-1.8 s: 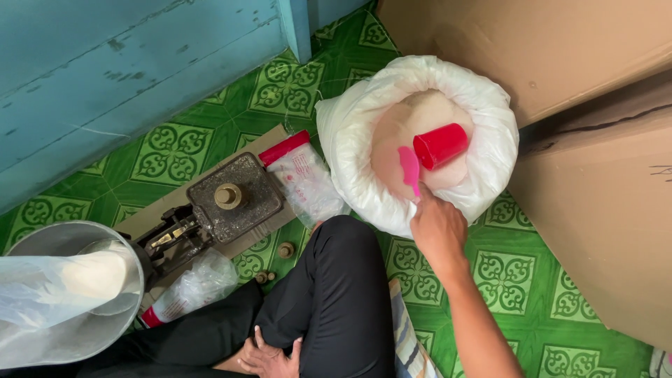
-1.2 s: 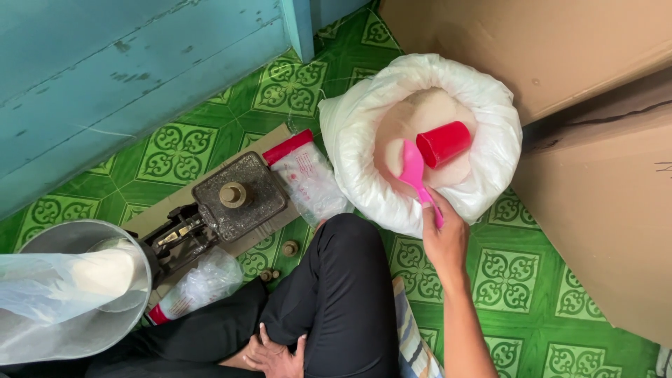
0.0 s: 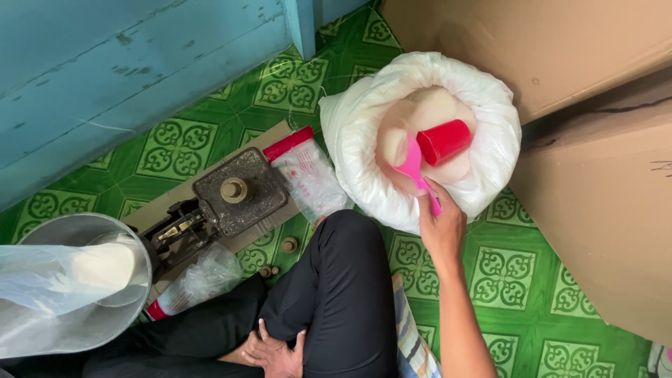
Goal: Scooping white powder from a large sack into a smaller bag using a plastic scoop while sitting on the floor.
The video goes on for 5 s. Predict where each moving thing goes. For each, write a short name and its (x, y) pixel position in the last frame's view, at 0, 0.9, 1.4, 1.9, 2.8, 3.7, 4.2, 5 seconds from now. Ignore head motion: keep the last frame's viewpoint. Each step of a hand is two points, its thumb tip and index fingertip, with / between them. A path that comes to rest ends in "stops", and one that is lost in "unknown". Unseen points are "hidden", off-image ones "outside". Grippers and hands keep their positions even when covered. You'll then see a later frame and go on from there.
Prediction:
pink plastic scoop: (413, 172) (407, 173) (411, 172) (417, 173) (395, 186) (33, 293) (1, 324) (1, 323)
right hand: (421, 195)/(426, 181) (424, 197)/(422, 183) (421, 197)/(428, 181) (423, 201)/(431, 183) (418, 214)/(426, 196) (55, 295)/(37, 267) (15, 325)/outside (9, 325)/outside

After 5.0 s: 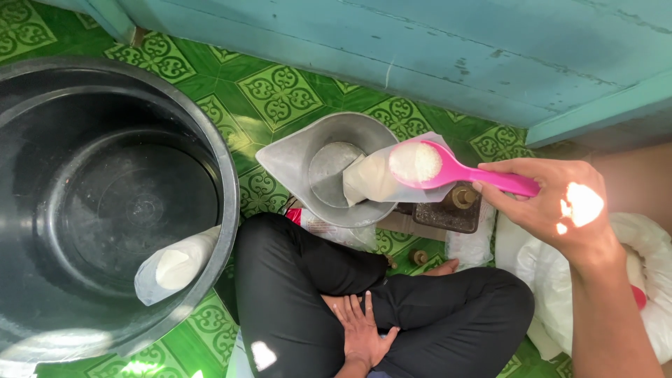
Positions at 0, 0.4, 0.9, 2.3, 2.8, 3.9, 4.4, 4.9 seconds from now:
pink plastic scoop: (456, 172) (457, 171) (458, 170) (478, 167) (482, 164) (470, 169) (427, 170) (415, 169)
right hand: (486, 183)/(495, 164) (488, 185)/(497, 165) (488, 184)/(494, 163) (507, 187)/(514, 166) (511, 190)/(520, 166) (497, 191)/(501, 166) (450, 181)/(459, 164) (435, 178)/(444, 165)

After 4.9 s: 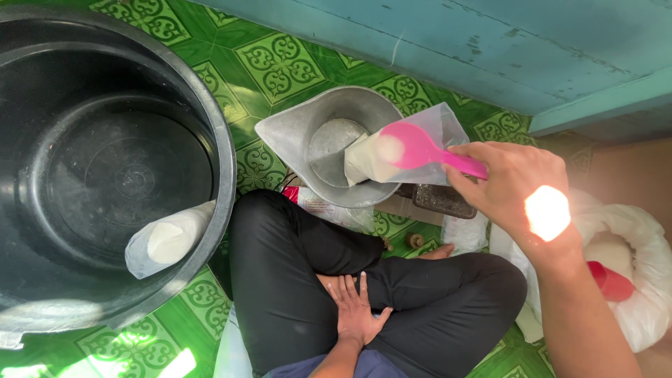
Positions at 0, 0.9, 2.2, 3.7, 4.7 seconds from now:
pink plastic scoop: (433, 153) (462, 154) (671, 287) (619, 293) (623, 291)
left hand: (389, 308)/(359, 273) (388, 307)/(360, 272) (379, 307)/(359, 271) stops
right hand: (454, 163)/(463, 150) (486, 174)/(487, 160) outside (612, 314)/(620, 308) (613, 311)/(625, 306)

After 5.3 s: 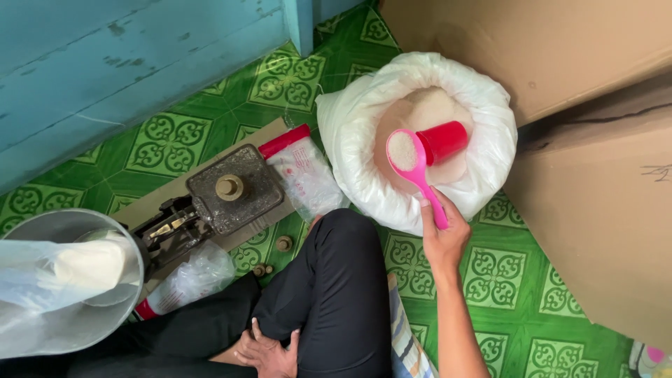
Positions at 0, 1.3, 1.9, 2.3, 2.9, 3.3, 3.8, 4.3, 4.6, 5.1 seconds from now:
pink plastic scoop: (417, 175) outside outside outside outside outside outside outside outside outside
left hand: (295, 330)/(252, 322) (298, 329)/(244, 330) (299, 332)/(239, 336) (295, 334)/(239, 335) (294, 334)/(238, 335) (291, 337)/(232, 340) (291, 334)/(233, 337) stops
right hand: (425, 204)/(433, 188) (33, 314)/(7, 285) outside (1, 332)/outside outside outside (13, 318)/(0, 297) outside outside outside

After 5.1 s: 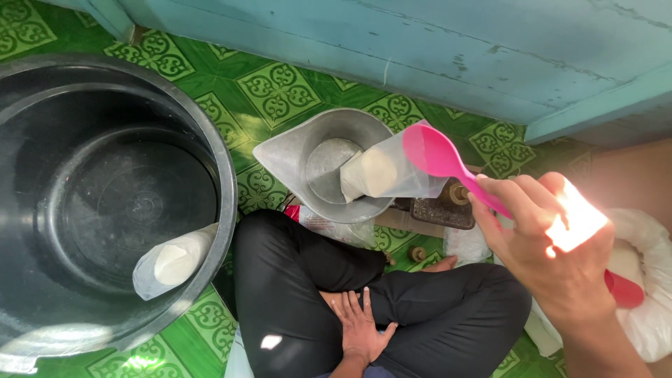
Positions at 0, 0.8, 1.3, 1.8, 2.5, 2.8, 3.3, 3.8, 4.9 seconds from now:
pink plastic scoop: (455, 167) (605, 255) (659, 317) (583, 273) (587, 289) (590, 298) stops
small clear plastic bag of white powder: (390, 167) (390, 167) (390, 167) (390, 167) (390, 167) (390, 167) (414, 168) (406, 167) (403, 158)
left hand: (394, 324)/(363, 289) (385, 325)/(359, 290) (382, 325)/(360, 291) (380, 328)/(359, 293) (387, 326)/(358, 291) (390, 323)/(367, 298) (452, 184)/(411, 190) (408, 169)/(399, 153) (394, 158)/(389, 139)
right hand: (487, 183)/(489, 175) (625, 297)/(640, 279) outside (598, 280)/(605, 282) (588, 275)/(607, 276) (523, 269)/(530, 246) (459, 188)/(479, 158) (445, 175)/(444, 150) (432, 162)/(442, 135)

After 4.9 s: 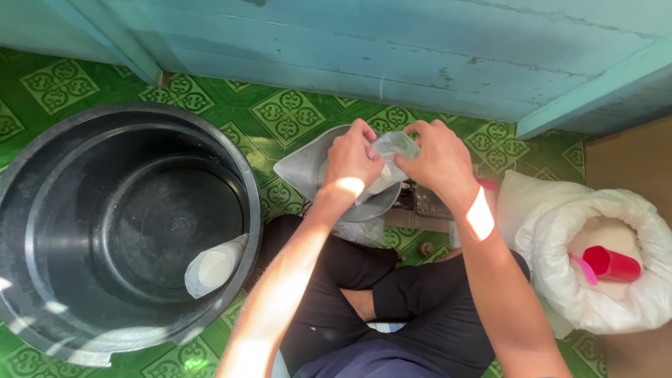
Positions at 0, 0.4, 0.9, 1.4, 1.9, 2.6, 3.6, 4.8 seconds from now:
pink plastic scoop: (584, 268) (584, 268) (584, 268) (584, 268) (584, 268) (584, 268) (593, 254) (617, 271)
small clear plastic bag of white powder: (390, 159) (393, 166) (402, 162) (405, 160) (409, 161) (387, 160) stops
left hand: (375, 158)/(370, 143) (381, 160)/(376, 146) (400, 154)/(382, 145) (391, 154)/(393, 133) (402, 146)/(403, 133) (386, 240)/(389, 236) (380, 318)/(350, 290) (375, 318)/(348, 288)
right hand: (404, 157)/(411, 135) (409, 139)/(401, 136) (409, 154)/(410, 131) (426, 158)/(423, 141) (436, 153)/(438, 151) (455, 202)/(456, 188) (594, 258)/(582, 278) (614, 300)/(617, 287)

